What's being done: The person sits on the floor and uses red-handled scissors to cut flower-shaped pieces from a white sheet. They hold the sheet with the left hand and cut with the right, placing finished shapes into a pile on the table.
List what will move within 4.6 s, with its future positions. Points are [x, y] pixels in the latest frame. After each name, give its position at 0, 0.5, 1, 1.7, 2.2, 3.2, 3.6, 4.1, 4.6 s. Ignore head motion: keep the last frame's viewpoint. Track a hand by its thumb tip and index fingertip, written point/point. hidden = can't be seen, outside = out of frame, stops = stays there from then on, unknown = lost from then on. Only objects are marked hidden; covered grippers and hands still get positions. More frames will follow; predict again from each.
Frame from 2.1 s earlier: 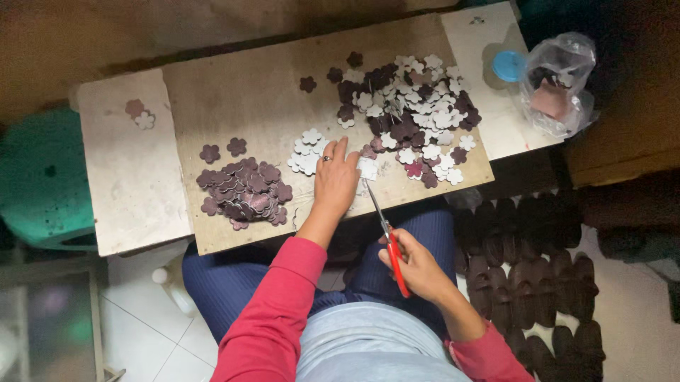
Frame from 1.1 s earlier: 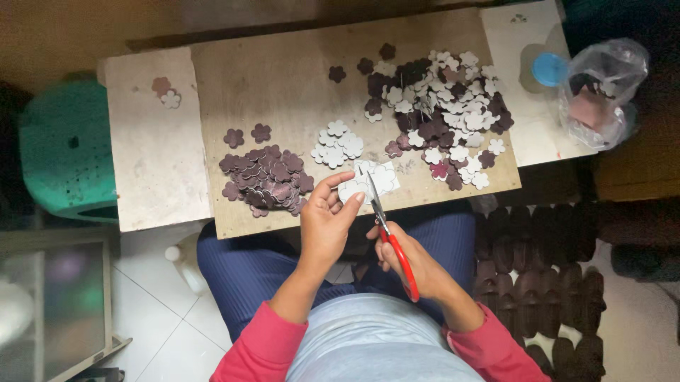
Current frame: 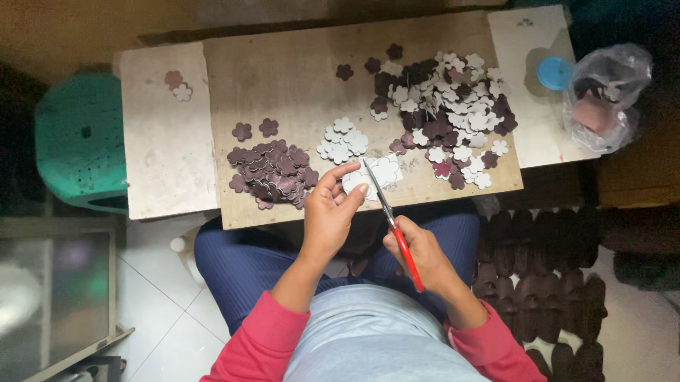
red-handled scissors: [392, 224] [396, 214] [401, 231] [386, 235] [391, 238] [402, 245] [399, 240] [403, 243] [404, 245]
white sheet piece with flower outline: [369, 176] [379, 185] [374, 196] [356, 198] [363, 204] [364, 209] stops
left hand: [365, 189]/[359, 167] [383, 188]/[379, 167] [377, 198]/[374, 179] [358, 201]/[346, 194] [364, 207]/[352, 199] [365, 210]/[355, 199] [374, 210]/[362, 197] stops
right hand: [384, 236]/[392, 243] [392, 218]/[393, 233] [397, 243]/[387, 236] [377, 249]/[368, 236] [383, 255]/[376, 239] [396, 265]/[397, 256] [391, 258]/[385, 238] [399, 260]/[388, 247] [398, 263]/[395, 256]

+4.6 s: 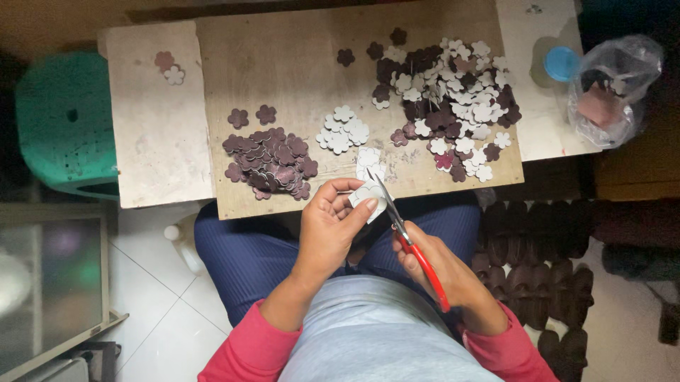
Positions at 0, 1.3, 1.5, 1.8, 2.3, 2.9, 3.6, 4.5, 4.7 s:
white sheet piece with flower outline: [369, 201] [365, 200] [366, 201] [368, 201] [375, 203] [383, 208] stops
left hand: [371, 203]/[362, 184] [363, 202]/[352, 182] [364, 202]/[354, 184] [368, 204]/[360, 188] [374, 205]/[360, 193] [384, 211]/[376, 199] [388, 214]/[377, 206] [382, 210]/[376, 198] [383, 211]/[378, 200]
right hand: [400, 257]/[396, 249] [400, 265]/[416, 260] [406, 266]/[402, 260] [405, 261]/[395, 254] [410, 257]/[393, 250] [415, 259]/[386, 223] [409, 258]/[389, 233] [400, 254]/[400, 246] [402, 256]/[396, 244]

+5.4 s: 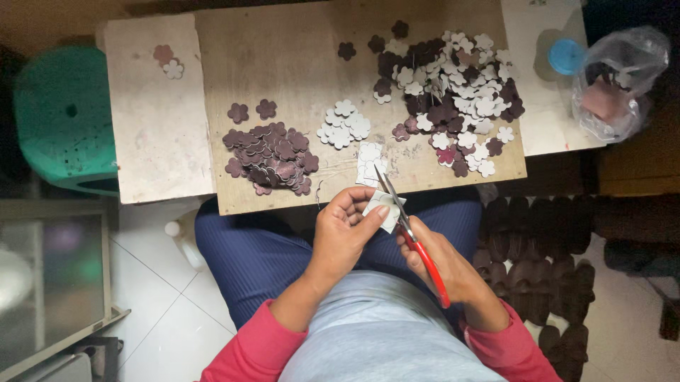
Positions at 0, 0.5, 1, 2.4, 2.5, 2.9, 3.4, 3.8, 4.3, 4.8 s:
white sheet piece with flower outline: [382, 210] [376, 209] [368, 200] [362, 195] [362, 193] [367, 196] [364, 195] [362, 195] [371, 200] [383, 204]
left hand: [384, 210]/[380, 195] [375, 210]/[373, 192] [366, 201]/[359, 181] [367, 199]/[353, 173] [368, 198]/[354, 171] [373, 202]/[357, 172] [366, 202]/[344, 166] [361, 200]/[339, 164] [371, 206]/[361, 189] [384, 210]/[377, 197]
right hand: [404, 255]/[397, 236] [405, 255]/[404, 248] [402, 253]/[404, 251] [398, 255]/[399, 249] [397, 254]/[397, 247] [398, 256]/[393, 243] [397, 257]/[405, 250] [396, 259]/[409, 254] [400, 257]/[391, 244] [396, 255]/[379, 216]

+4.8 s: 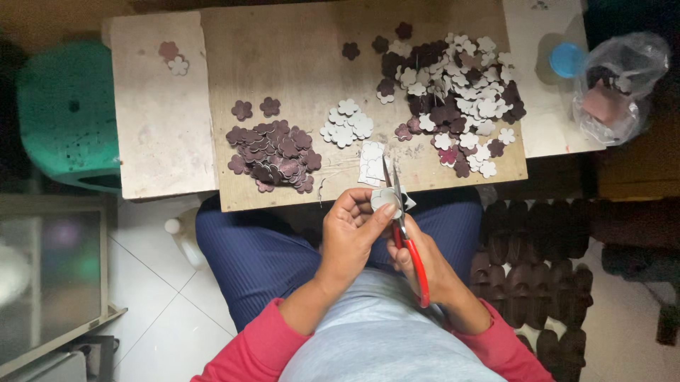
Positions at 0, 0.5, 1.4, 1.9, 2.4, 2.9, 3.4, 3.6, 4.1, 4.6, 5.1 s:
white sheet piece with flower outline: [387, 202] [388, 202] [388, 205] [380, 205] [373, 202] [367, 199] [360, 195] [363, 199] [364, 199] [364, 198] [367, 190]
left hand: [387, 208]/[380, 195] [388, 208]/[381, 199] [389, 212]/[384, 193] [380, 210]/[374, 192] [373, 207]/[368, 189] [368, 202]/[365, 185] [363, 196]/[361, 180] [368, 200]/[364, 180] [371, 201]/[364, 181] [370, 200]/[363, 180] [370, 198]/[353, 170]
right hand: [400, 252]/[382, 214] [398, 253]/[385, 215] [403, 249]/[392, 207] [399, 250]/[390, 231] [397, 251]/[396, 243] [398, 252]/[398, 249] [396, 251]/[391, 243] [393, 252]/[387, 239] [391, 250]/[391, 239] stops

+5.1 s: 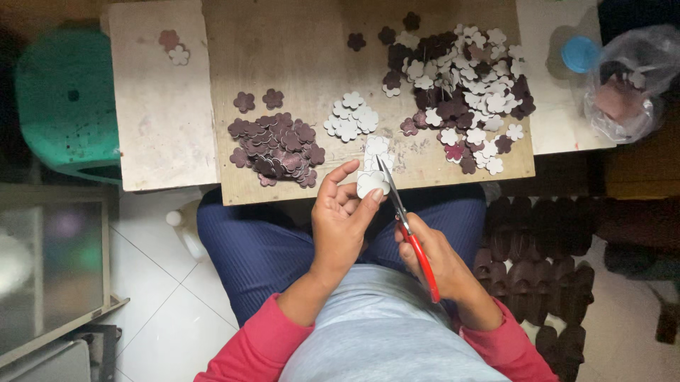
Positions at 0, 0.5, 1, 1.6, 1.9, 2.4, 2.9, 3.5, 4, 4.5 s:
white sheet piece with flower outline: [372, 186] [376, 189] [372, 188] [369, 188] [369, 188] [380, 192] [386, 195] stops
left hand: [376, 193]/[358, 164] [381, 198]/[367, 175] [374, 196]/[360, 170] [366, 192]/[349, 165] [364, 189]/[351, 165] [375, 198]/[369, 181] [384, 202]/[377, 203] [395, 209]/[388, 213] [399, 209]/[392, 212] [394, 202]/[387, 191]
right hand: [398, 245]/[400, 238] [402, 245]/[395, 232] [402, 249]/[402, 242] [396, 253]/[408, 249] [398, 254]/[404, 250] [403, 249]/[392, 236] [404, 250]/[383, 219] [404, 248]/[386, 213] [403, 246]/[390, 217] [410, 253]/[388, 212]

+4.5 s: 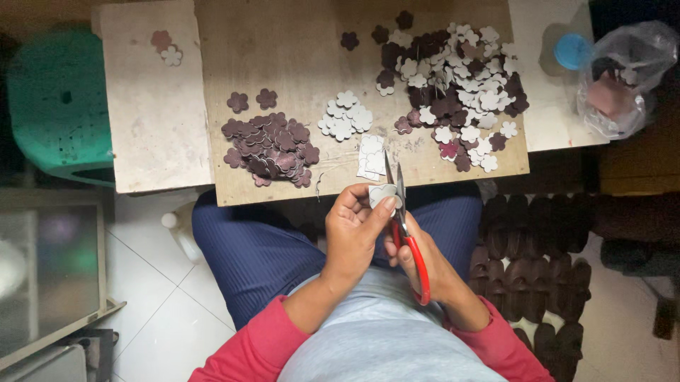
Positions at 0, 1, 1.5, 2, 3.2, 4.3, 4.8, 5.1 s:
white sheet piece with flower outline: [384, 197] [378, 198] [373, 196] [365, 194] [367, 197] [361, 191] [363, 194] [367, 198]
left hand: [388, 201]/[380, 190] [383, 203]/[379, 192] [375, 202]/[371, 188] [366, 194]/[363, 182] [372, 199]/[367, 180] [358, 192]/[347, 169] [360, 193]/[350, 173] [366, 199]/[360, 180]
right hand: [403, 252]/[382, 211] [402, 249]/[381, 221] [403, 248]/[389, 240] [401, 251]/[396, 247] [394, 251]/[393, 241] [392, 255]/[400, 252] [391, 254]/[387, 246] [396, 252]/[383, 240]

